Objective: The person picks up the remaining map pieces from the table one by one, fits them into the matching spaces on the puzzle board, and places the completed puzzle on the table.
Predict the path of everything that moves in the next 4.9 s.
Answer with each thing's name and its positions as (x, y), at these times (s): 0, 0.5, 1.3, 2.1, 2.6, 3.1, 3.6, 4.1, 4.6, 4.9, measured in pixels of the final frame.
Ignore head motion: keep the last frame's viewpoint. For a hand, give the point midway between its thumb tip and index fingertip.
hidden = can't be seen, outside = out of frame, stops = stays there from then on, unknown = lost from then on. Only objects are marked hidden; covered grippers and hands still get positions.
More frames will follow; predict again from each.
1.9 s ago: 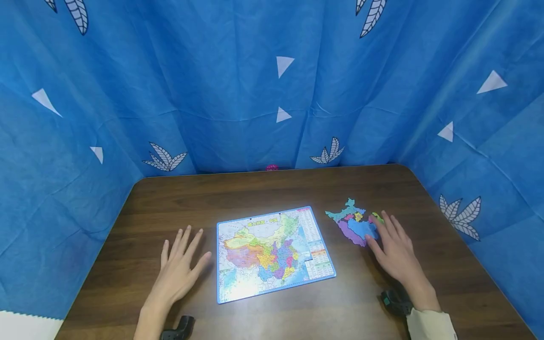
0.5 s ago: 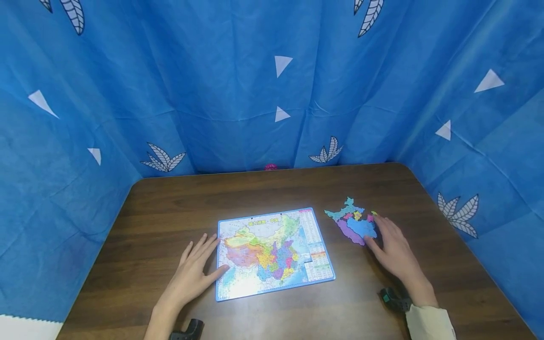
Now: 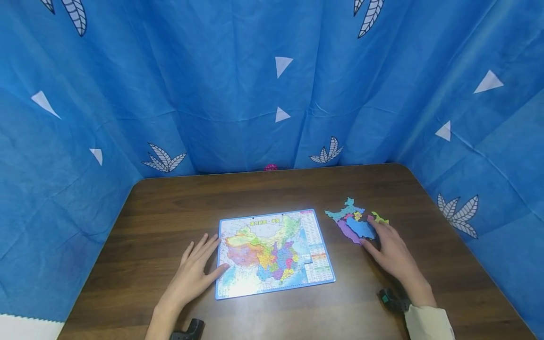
yellow map piece: hidden (370, 237) (370, 237) (366, 237) (359, 238) (357, 237) (357, 237) (361, 232) (366, 229) (361, 231)
large light blue map piece: (360, 229) (357, 229) (354, 231) (351, 230) (346, 227) stops

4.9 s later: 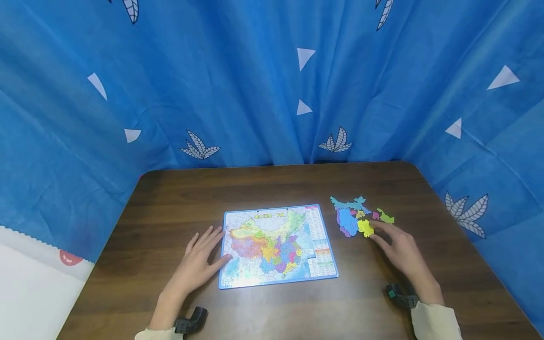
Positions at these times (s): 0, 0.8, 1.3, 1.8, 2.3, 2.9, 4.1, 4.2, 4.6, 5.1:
yellow map piece: (366, 228) (361, 229) (361, 230) (358, 226) (352, 225) (345, 221) (322, 212) (320, 211) (314, 209) (301, 212)
right hand: (373, 234) (364, 234) (364, 232) (360, 230) (355, 228) (348, 225) (323, 216) (322, 215) (315, 213) (302, 216)

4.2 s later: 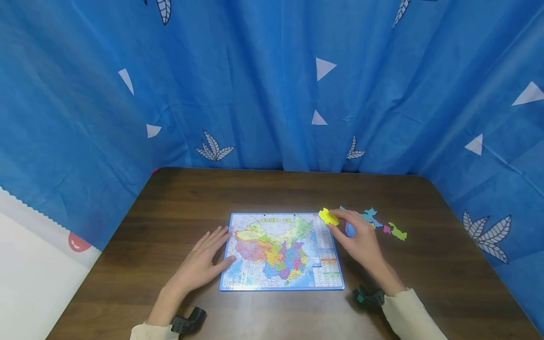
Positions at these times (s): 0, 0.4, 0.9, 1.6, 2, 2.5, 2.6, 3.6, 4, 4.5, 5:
yellow map piece: (328, 217) (321, 215) (308, 218) (295, 220) (289, 225) (281, 229) (280, 231) (270, 241) (268, 243) (265, 245) (264, 246)
right hand: (330, 222) (322, 219) (309, 222) (294, 225) (288, 229) (281, 234) (278, 236) (268, 246) (265, 247) (263, 249) (263, 253)

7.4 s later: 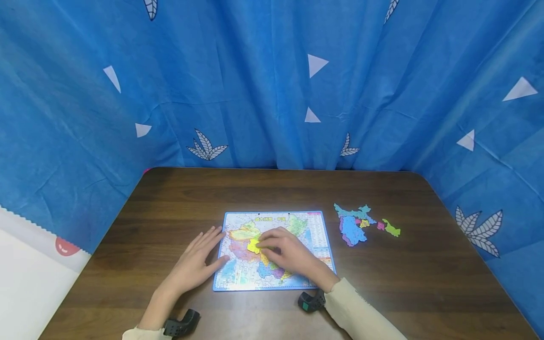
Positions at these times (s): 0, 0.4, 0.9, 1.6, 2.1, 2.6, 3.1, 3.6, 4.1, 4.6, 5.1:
right hand: (258, 253) (258, 253) (258, 252) (259, 254) (259, 253) (259, 251) (261, 247) (267, 244) (269, 243) (282, 237) (293, 236)

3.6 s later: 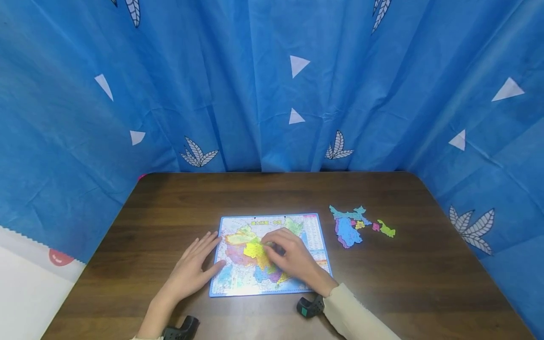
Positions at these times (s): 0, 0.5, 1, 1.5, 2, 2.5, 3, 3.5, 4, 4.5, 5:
right hand: (262, 248) (265, 247) (278, 241) (289, 239) (300, 239) (311, 239) (319, 238) (328, 232) (337, 229) (343, 228) (342, 230)

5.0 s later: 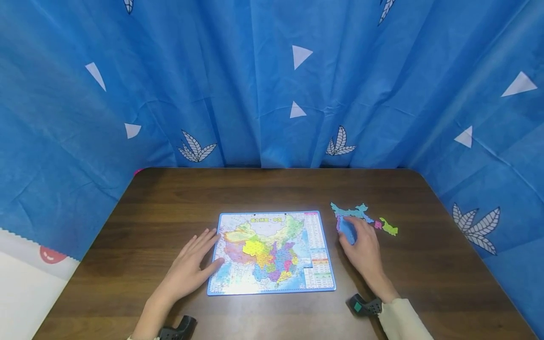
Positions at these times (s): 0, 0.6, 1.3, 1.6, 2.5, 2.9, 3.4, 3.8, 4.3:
large light blue map piece: (348, 230) (353, 227) (362, 225) (362, 225) (362, 217) stops
right hand: (344, 228) (349, 228) (361, 226) (357, 228) (343, 232) (343, 232) (344, 231) (342, 230) (338, 229)

